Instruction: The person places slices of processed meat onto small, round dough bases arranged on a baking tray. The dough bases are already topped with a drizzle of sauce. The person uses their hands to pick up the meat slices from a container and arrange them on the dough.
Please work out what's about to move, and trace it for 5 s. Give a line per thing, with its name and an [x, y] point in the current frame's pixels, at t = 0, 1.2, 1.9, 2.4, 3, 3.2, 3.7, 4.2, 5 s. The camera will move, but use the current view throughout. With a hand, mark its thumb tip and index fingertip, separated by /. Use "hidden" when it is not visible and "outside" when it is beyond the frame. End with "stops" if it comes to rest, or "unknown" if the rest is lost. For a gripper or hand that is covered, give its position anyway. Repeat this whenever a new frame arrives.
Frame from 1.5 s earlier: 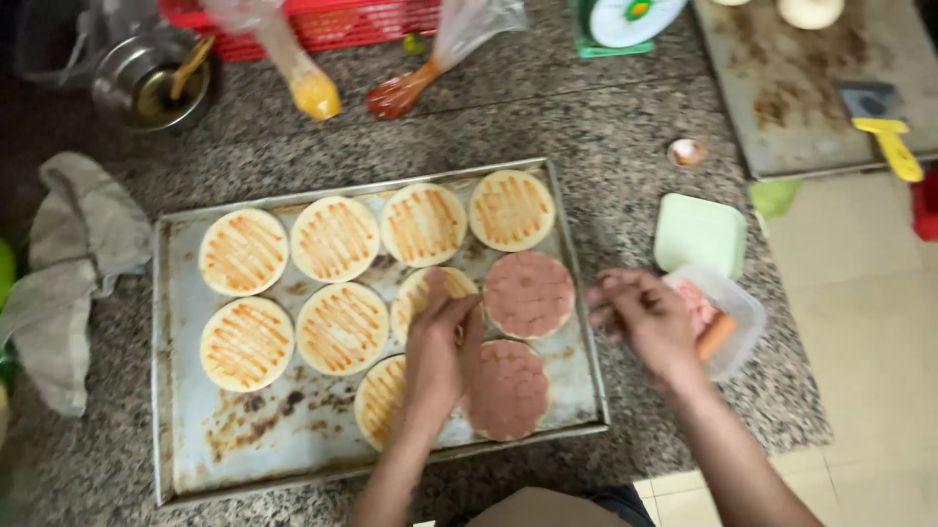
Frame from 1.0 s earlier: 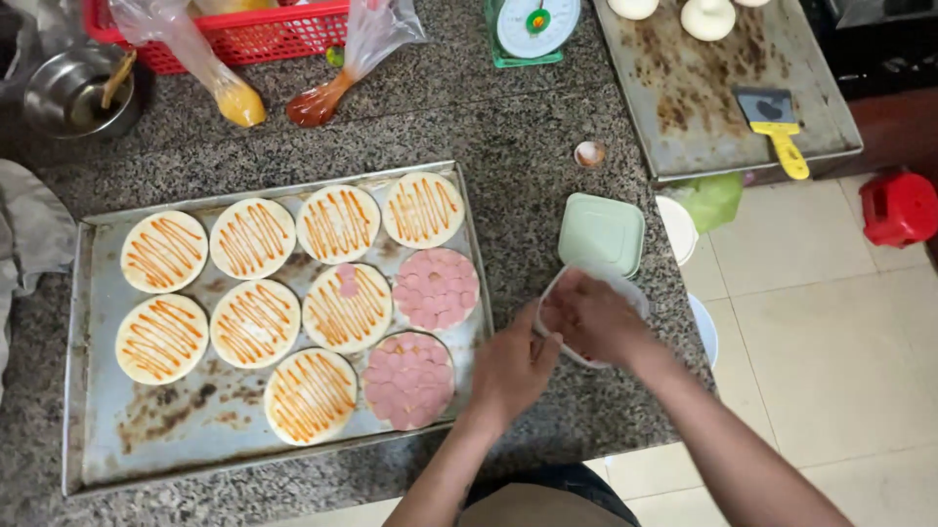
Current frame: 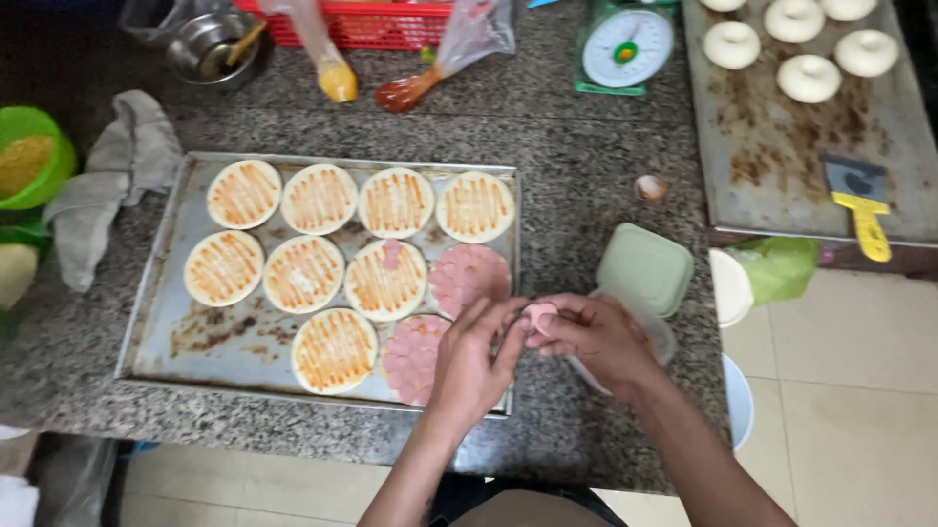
handful of pink sausage slices: [541, 318] [412, 285] [417, 287] [392, 282] [405, 285] [409, 286] [410, 287] [388, 292] [400, 287]
left hand: [526, 323]/[531, 301] [364, 275]/[373, 278] [382, 278]/[374, 285] [389, 282]/[390, 274] [356, 289]/[352, 291] [385, 297]/[384, 299] [384, 296]/[375, 302] [388, 299]/[390, 284] [375, 312]/[377, 313]
right hand: [538, 319]/[533, 308] [416, 286]/[418, 280] [422, 294]/[427, 280] [410, 287]/[412, 279] [413, 285]/[417, 277] [416, 288]/[424, 277] [415, 291]/[424, 282] [404, 286]/[406, 288] [417, 282]/[417, 285]

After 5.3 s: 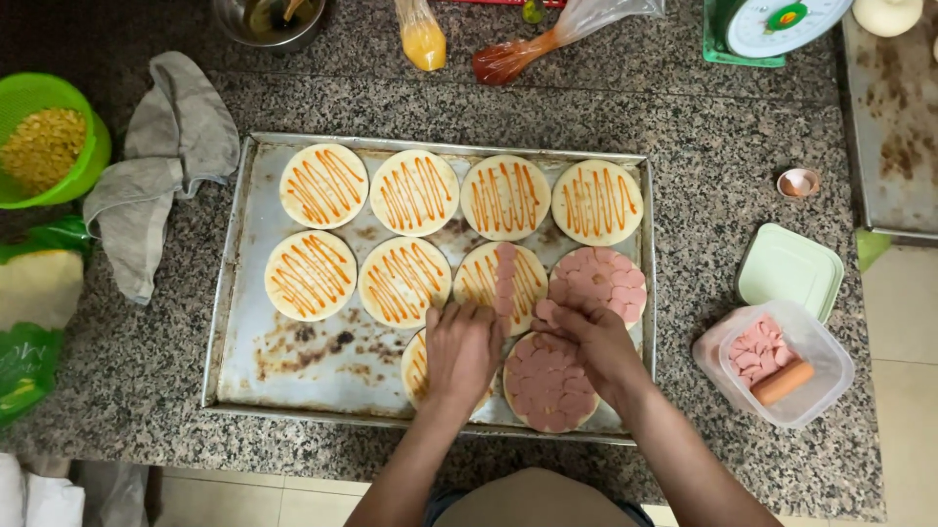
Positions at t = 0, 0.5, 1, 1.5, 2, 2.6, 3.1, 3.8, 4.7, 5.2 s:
handful of pink sausage slices: [547, 312] [536, 313] [532, 300] [543, 283] [537, 284] [519, 286] [531, 281] [527, 281] [524, 285] [518, 281]
left hand: [501, 325]/[492, 328] [526, 318]/[527, 307] [520, 301]/[519, 297] [487, 251]/[481, 252] [487, 250]/[475, 249] [508, 294]/[506, 279] [479, 263]/[475, 267] [476, 259]/[462, 265] [461, 277]/[463, 278] [464, 274]/[456, 280]
right hand: [550, 309]/[548, 298] [540, 304]/[532, 298] [544, 296]/[535, 284] [553, 276]/[543, 269] [545, 278]/[535, 269] [520, 290]/[513, 267] [528, 284]/[525, 265] [537, 273]/[530, 270] [528, 272]/[523, 276] [521, 280]/[515, 268]

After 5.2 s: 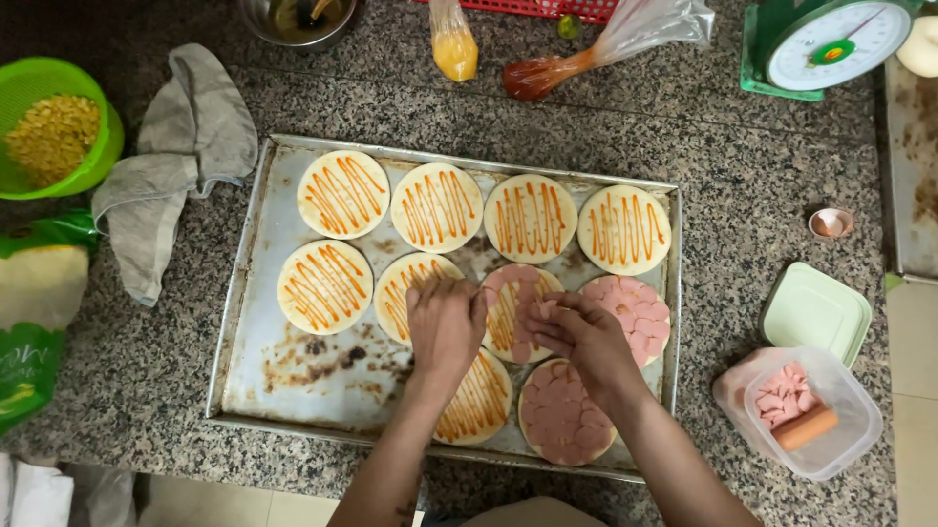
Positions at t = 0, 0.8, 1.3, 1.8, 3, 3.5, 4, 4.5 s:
handful of pink sausage slices: [542, 310] [538, 317] [540, 320] [542, 331] stops
left hand: [485, 297]/[476, 302] [532, 327]/[524, 321] [536, 333]/[535, 326] [536, 337]/[539, 326] [502, 332]/[505, 325] [482, 316]/[480, 304] [482, 320]/[482, 300] [480, 341]/[488, 320]
right hand: [547, 310]/[540, 296] [541, 309]/[534, 308] [550, 315]/[536, 305] [545, 332]/[542, 320] [545, 320]/[537, 324] stops

